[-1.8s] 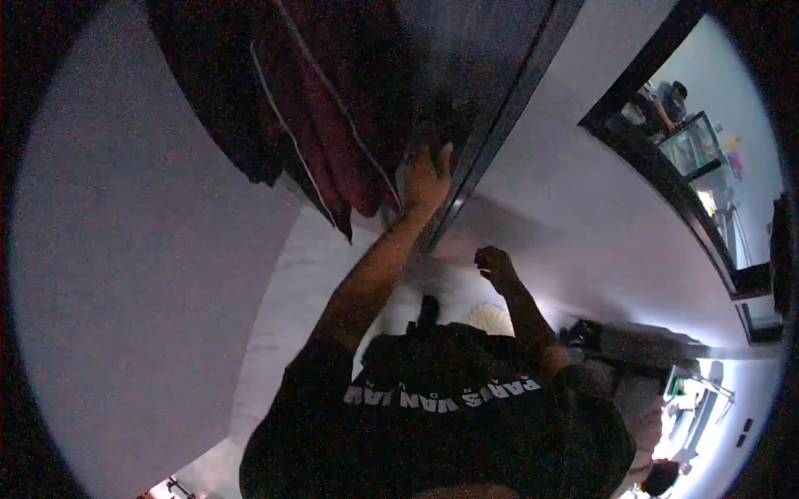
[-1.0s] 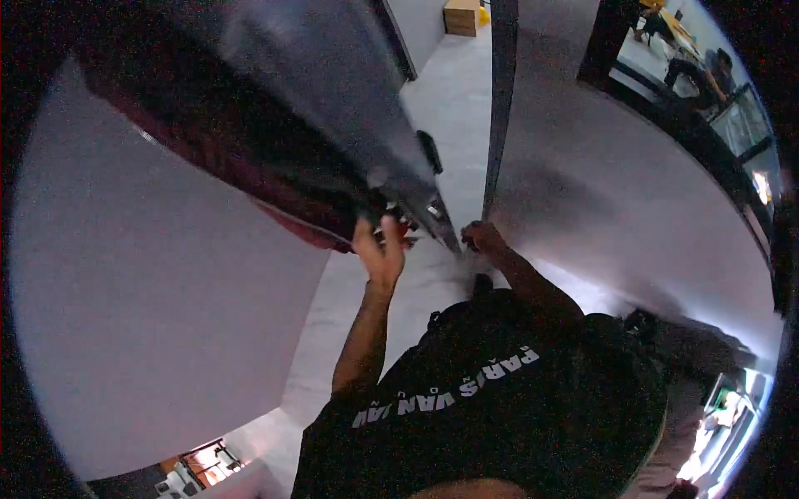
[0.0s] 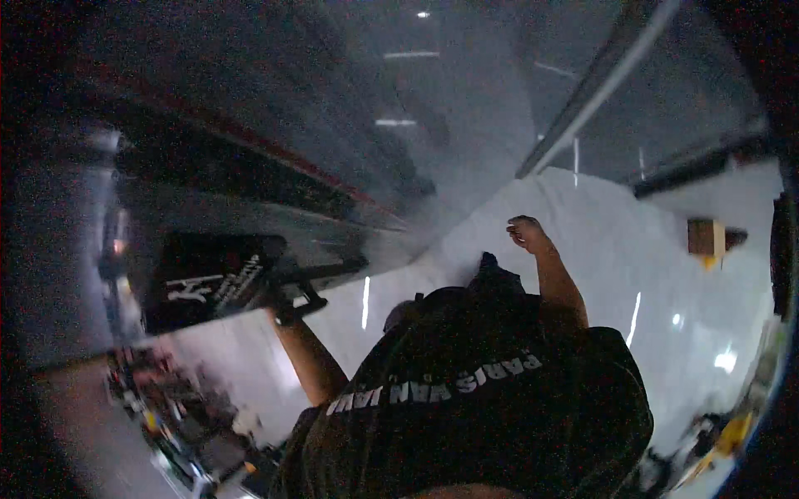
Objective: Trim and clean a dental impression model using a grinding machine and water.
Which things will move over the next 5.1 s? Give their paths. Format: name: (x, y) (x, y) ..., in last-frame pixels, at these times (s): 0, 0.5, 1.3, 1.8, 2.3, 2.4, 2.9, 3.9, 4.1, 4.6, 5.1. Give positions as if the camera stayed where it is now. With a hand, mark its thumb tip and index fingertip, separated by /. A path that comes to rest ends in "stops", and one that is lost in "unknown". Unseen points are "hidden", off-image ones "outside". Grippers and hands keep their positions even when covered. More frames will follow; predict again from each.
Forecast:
dark gray door with sign: (287, 156) (246, 186) (250, 103) (268, 84) (257, 111) (252, 108) (327, 89) (327, 89) hidden hidden hidden
left hand: (246, 285)/(247, 272) (194, 335)/(182, 326) (155, 175)/(150, 187) (145, 125)/(121, 143) (125, 181)/(121, 195) (131, 170)/(123, 184) (240, 113)/(211, 128) (618, 466)/(616, 467) (620, 480)/(620, 479) outside outside
right hand: (506, 219)/(504, 221) (476, 206)/(476, 211) (532, 237)/(531, 240) (506, 269)/(503, 268) (521, 281)/(522, 282) (520, 284)/(523, 285) (525, 287)/(521, 284) (610, 489)/(614, 482) outside/(616, 493) outside outside

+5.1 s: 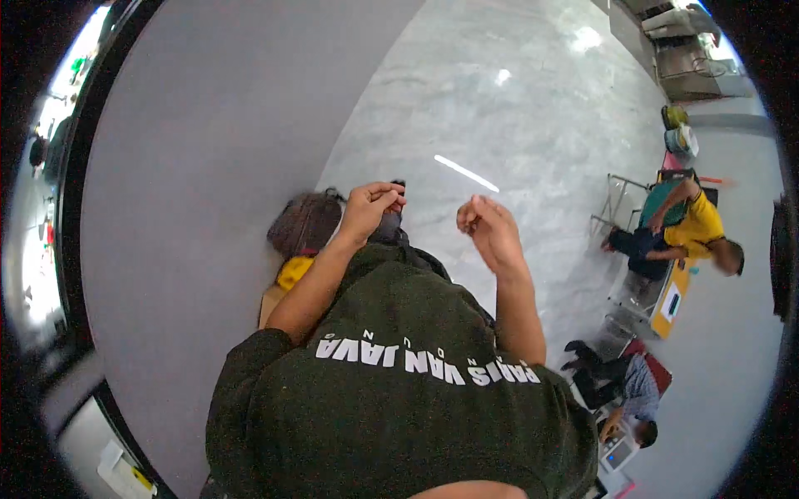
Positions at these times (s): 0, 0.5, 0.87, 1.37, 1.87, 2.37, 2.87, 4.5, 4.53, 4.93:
left hand: (395, 190)/(403, 191) outside outside outside unknown
right hand: (479, 196)/(474, 214) outside unknown

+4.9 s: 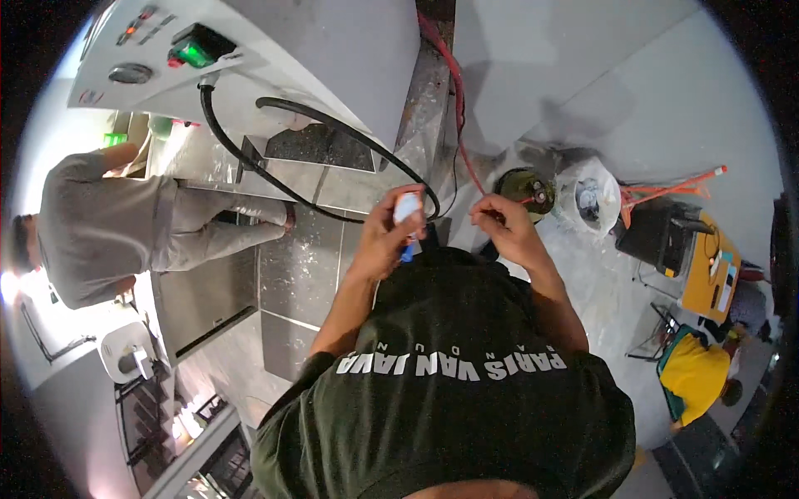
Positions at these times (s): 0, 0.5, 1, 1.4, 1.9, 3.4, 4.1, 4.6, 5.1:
orange dental impression with blue plaster model and tray: (408, 215) (480, 202) (462, 217) (443, 242) (440, 256) (446, 264) (521, 272) (515, 255) (504, 252)
left hand: (416, 211)/(411, 187) (476, 188)/(488, 168) (452, 236)/(460, 206) (432, 258)/(443, 232) (436, 267)/(448, 248) (439, 259)/(440, 250) (513, 240)/(524, 249) (509, 219)/(516, 249) (501, 216)/(519, 238)
right hand: (480, 216)/(477, 214) (496, 204)/(498, 183) (475, 211)/(469, 201) (458, 233)/(447, 224) (457, 243)/(457, 227) (437, 274)/(453, 251) (519, 294)/(536, 265) (502, 267)/(521, 239) (495, 260)/(510, 232)

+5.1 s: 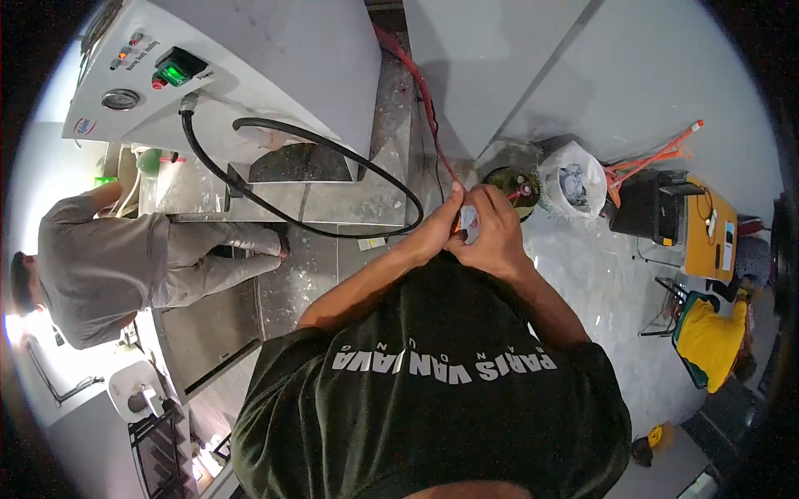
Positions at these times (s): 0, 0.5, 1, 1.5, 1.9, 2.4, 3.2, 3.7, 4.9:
orange dental impression with blue plaster model and tray: (467, 221) (462, 212) (468, 212) (478, 218) (473, 236) (455, 208) (476, 216) (461, 226) (444, 318)
left hand: (456, 185)/(483, 207) (453, 182)/(481, 178) (461, 194)/(476, 199) (472, 202)/(493, 184) (472, 222)/(493, 197) (442, 187)/(457, 200) (467, 200)/(467, 213) (453, 221)/(452, 212) (429, 306)/(447, 308)
right hand: (459, 230)/(467, 198) (483, 206)/(478, 192) (484, 198)/(470, 197) (495, 201)/(481, 202) (489, 217)/(478, 221) (469, 209)/(473, 201) (483, 220)/(490, 206) (477, 217)/(476, 213) (634, 375)/(664, 293)

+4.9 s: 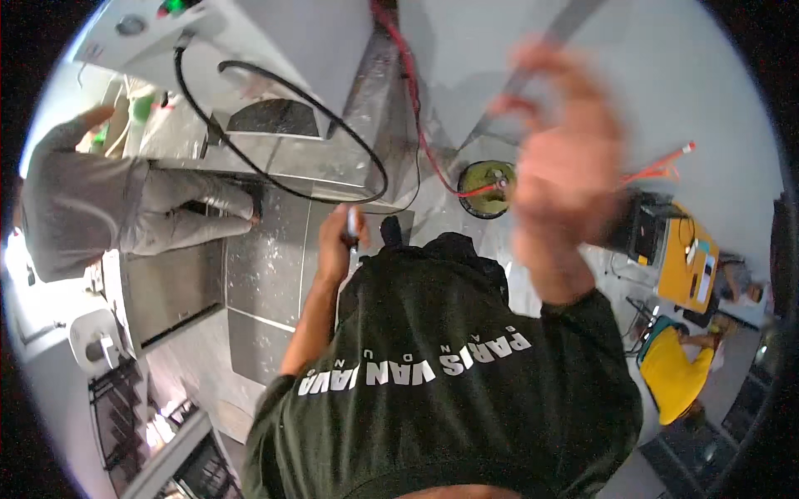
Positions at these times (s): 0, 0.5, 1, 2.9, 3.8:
orange dental impression with blue plaster model and tray: (353, 226) (533, 303) (503, 411) (215, 388) (166, 151)
left hand: (339, 206)/(361, 218) (527, 291)/(536, 296) (498, 410)/(509, 401) (207, 392)/(207, 376) (158, 150)/(165, 139)
right hand: (526, 196)/(549, 72) (712, 452)/(728, 438) (644, 489)/(633, 491) (116, 368)/(102, 353) (92, 77)/(86, 74)

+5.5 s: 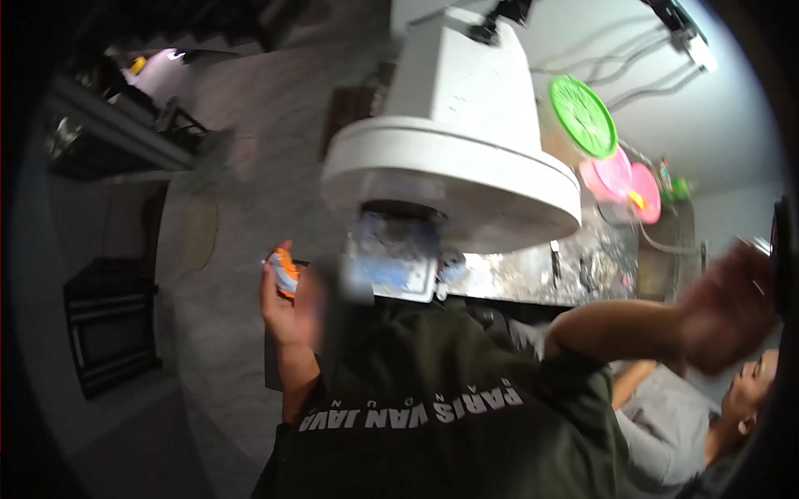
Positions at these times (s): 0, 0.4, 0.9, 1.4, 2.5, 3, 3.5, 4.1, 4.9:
orange dental impression with blue plaster model and tray: (283, 272) (315, 293) (306, 295) (295, 310) (266, 305) (255, 313) (275, 275) (436, 314) (556, 304)
plaster knife with dark handle: (556, 263) (566, 287) (569, 277) (629, 326) (311, 287) (304, 297) (312, 287) (458, 331) (553, 314)
left hand: (262, 269)/(291, 247) (286, 286)/(315, 265) (280, 287)/(315, 269) (310, 291)/(308, 294) (285, 297)/(274, 292) (274, 308)/(268, 303) (304, 270)/(301, 263) (448, 328)/(452, 301) (567, 315)/(565, 306)
right hand: (743, 290)/(739, 259) (571, 286)/(580, 285) (570, 278)/(574, 279) (609, 323)/(611, 294) (305, 308)/(318, 304) (292, 315)/(302, 311) (323, 293)/(336, 287) (465, 336)/(471, 346) (573, 319)/(573, 329)

